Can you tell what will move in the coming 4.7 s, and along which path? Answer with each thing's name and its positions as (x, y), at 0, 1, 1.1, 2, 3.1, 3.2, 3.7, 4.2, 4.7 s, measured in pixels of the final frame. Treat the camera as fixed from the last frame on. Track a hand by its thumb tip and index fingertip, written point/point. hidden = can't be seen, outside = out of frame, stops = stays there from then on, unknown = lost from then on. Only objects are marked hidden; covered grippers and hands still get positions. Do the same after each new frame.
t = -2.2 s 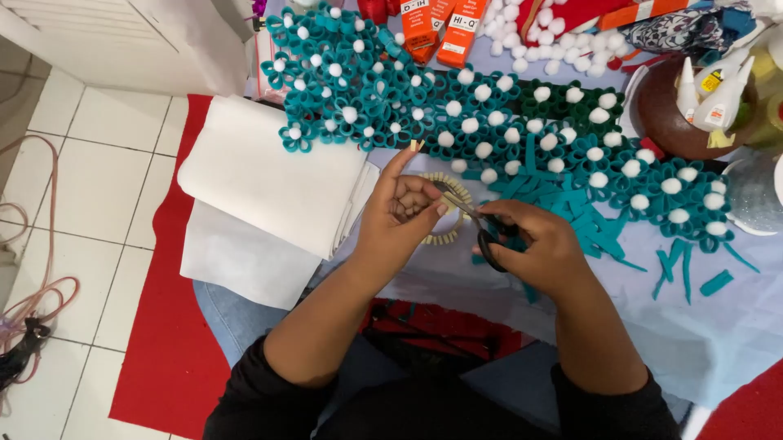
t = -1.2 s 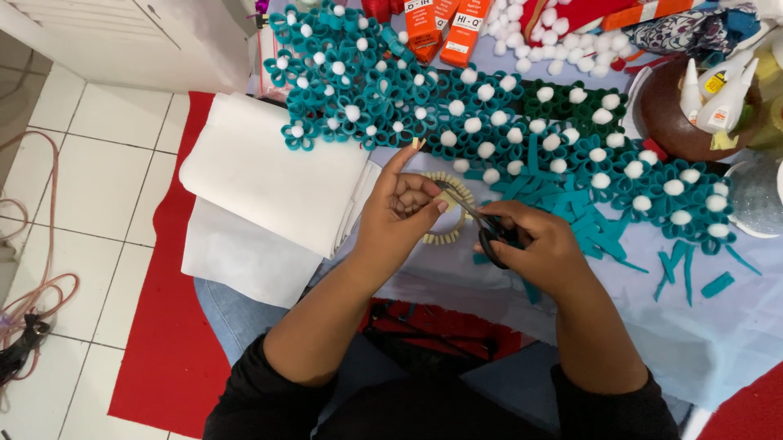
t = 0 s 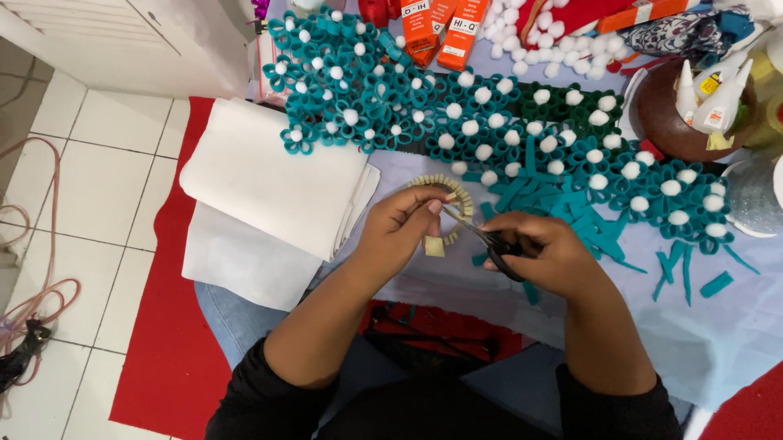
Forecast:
black-handled scissors: (488, 241) (463, 239) (464, 237) (474, 232) (474, 230) stops
left hand: (434, 203)/(448, 199) (426, 202)/(433, 198) (428, 199)/(435, 194) (432, 203)/(448, 173) (434, 202)/(450, 174) (434, 204)/(451, 174) (434, 203)/(450, 175) (433, 203)/(449, 174) (428, 202)/(443, 171)
right hand: (487, 263)/(485, 229) (466, 257)/(459, 223) (471, 255)/(462, 221) (463, 251)/(471, 218) (466, 252)/(472, 218) (465, 252)/(473, 218) stops

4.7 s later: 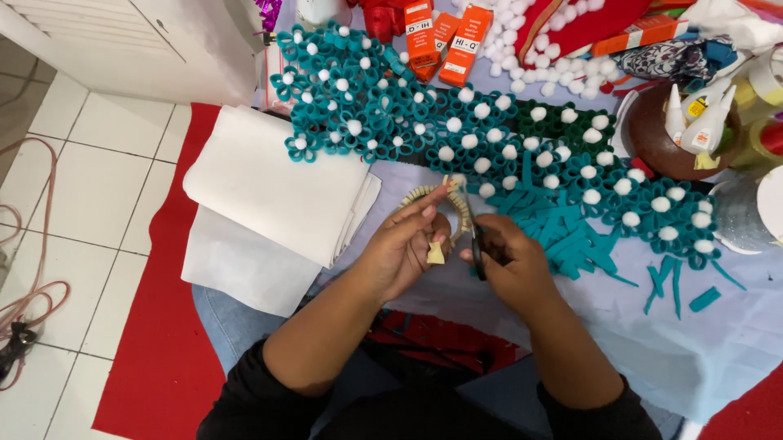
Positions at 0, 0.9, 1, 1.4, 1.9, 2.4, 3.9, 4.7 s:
black-handled scissors: (473, 235) (458, 249) (458, 250) (457, 266) (465, 257) (465, 253) (481, 246) (481, 243)
small piece of yellow tape: (434, 253) (434, 176) (434, 177) (438, 179) (431, 175) (433, 182) (441, 213) (446, 219)
left hand: (429, 211)/(444, 182) (424, 205)/(393, 153) (426, 206)/(394, 155) (424, 207)/(401, 157) (421, 205)/(400, 158) (425, 209)/(404, 163) (438, 217)/(422, 173) (443, 221)/(429, 176)
right hand: (461, 256)/(475, 224) (467, 266)/(459, 233) (464, 271)/(456, 238) (458, 278)/(446, 256) (457, 275)/(454, 244) (471, 263)/(461, 239) (469, 266)/(475, 230) (471, 267)/(472, 231)

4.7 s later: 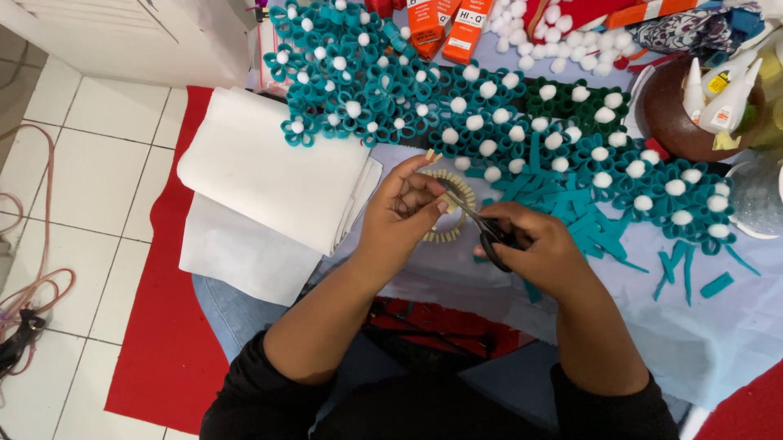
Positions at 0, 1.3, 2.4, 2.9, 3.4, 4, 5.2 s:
black-handled scissors: (485, 227) (475, 237) (502, 268) (498, 235) (496, 235) (492, 230) (492, 252)
small piece of yellow tape: (448, 203) (445, 209) (445, 207) (447, 199) (456, 208) (455, 207) (451, 221)
left hand: (445, 205)/(430, 157) (442, 204)/(433, 155) (427, 192)/(418, 148) (437, 203)/(407, 141) (449, 212)/(414, 140) (448, 212)/(418, 142) (450, 218)/(448, 164)
right hand: (474, 252)/(475, 215) (475, 248)/(467, 221) (492, 284)/(478, 239) (489, 259)/(488, 218) (485, 258)/(483, 220) (501, 251)/(483, 218) (504, 269)/(478, 245)

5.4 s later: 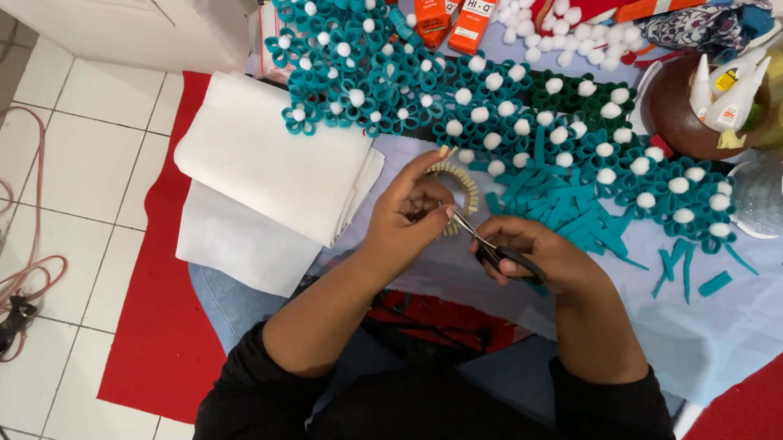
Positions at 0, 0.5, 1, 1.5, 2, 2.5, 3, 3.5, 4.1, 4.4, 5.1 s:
black-handled scissors: (489, 247) (514, 244) (485, 235) (491, 232) (491, 231) (490, 229) (490, 225) (508, 227) (502, 259) stops
small piece of yellow tape: (450, 211) (442, 210) (448, 188) (454, 199) (455, 200) (455, 201) (453, 200) (448, 204) (432, 252) (434, 253) (444, 254)
left hand: (450, 209)/(443, 151) (432, 189)/(407, 134) (436, 190)/(396, 129) (449, 203)/(416, 133) (449, 204)/(418, 132) (449, 206)/(420, 133) (447, 205)/(419, 132) (442, 203)/(439, 146) (449, 223)/(465, 175) (451, 228)/(466, 175) (445, 230)/(475, 180)
right hand: (497, 264)/(472, 239) (502, 257)/(491, 222) (474, 253)/(475, 213) (482, 254)/(482, 217) (483, 255)/(482, 217) (485, 255)/(483, 218) (491, 247)/(479, 214) (500, 248)/(502, 205) (536, 274)/(490, 265) (536, 261)/(493, 270) (529, 275)/(490, 275)

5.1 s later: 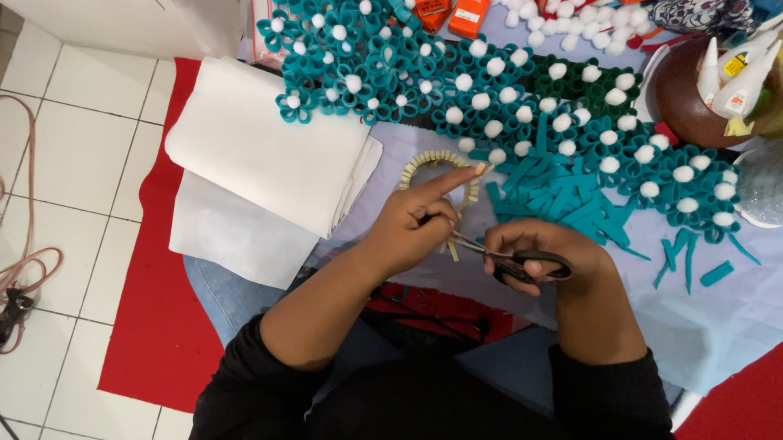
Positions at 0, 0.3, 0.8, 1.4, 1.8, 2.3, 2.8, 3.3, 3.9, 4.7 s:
black-handled scissors: (505, 258) (532, 234) (499, 217) (496, 218) (494, 216) (492, 214) (491, 213) (491, 213) (500, 210) (499, 240)
small piece of yellow tape: (443, 247) (446, 223) (451, 186) (456, 189) (456, 189) (456, 187) (454, 188) (455, 188) (450, 190) (457, 194)
left hand: (444, 222)/(475, 172) (443, 194)/(435, 136) (444, 191)/(410, 120) (445, 195)/(415, 122) (448, 196)/(417, 124) (447, 194)/(415, 125) (447, 194)/(417, 125) (446, 193)/(419, 125) stops
right hand: (530, 269)/(489, 268) (551, 255)/(518, 217) (490, 243)/(488, 200) (490, 242)/(488, 203) (487, 241)/(480, 203) (492, 234)/(484, 200) (495, 230)/(485, 199) (499, 227)/(487, 200) (503, 230)/(491, 195) (484, 257)/(479, 217)

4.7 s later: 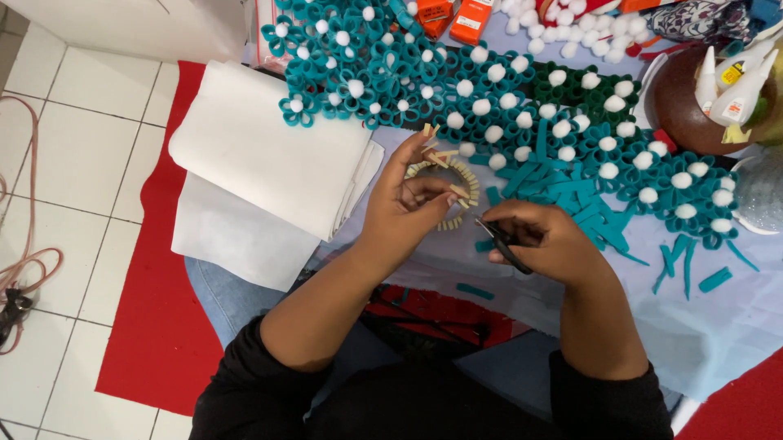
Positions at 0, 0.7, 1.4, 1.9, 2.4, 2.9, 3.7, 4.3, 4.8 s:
black-handled scissors: (500, 242) (503, 247) (535, 192) (541, 183) (495, 219) (494, 217) (493, 213) (481, 228) (496, 239)
small piece of yellow tape: (460, 196) (443, 176) (469, 202) (469, 211) (468, 200) (472, 202) (472, 196) hidden hidden
left hand: (454, 197)/(427, 129) (437, 177)/(407, 124) (454, 202)/(433, 142) (457, 204)/(452, 157) (435, 195)/(416, 133) (437, 197)/(423, 134) (438, 194)/(423, 135) (448, 204)/(430, 145) (443, 202)/(428, 147)
right hand: (486, 259)/(481, 220) (483, 264)/(477, 219) (498, 210)/(533, 177) (533, 200)/(544, 166) (486, 242)/(495, 197) (483, 237)/(494, 195) (485, 231)/(495, 193) (476, 244)/(476, 214) (475, 252)/(478, 210)

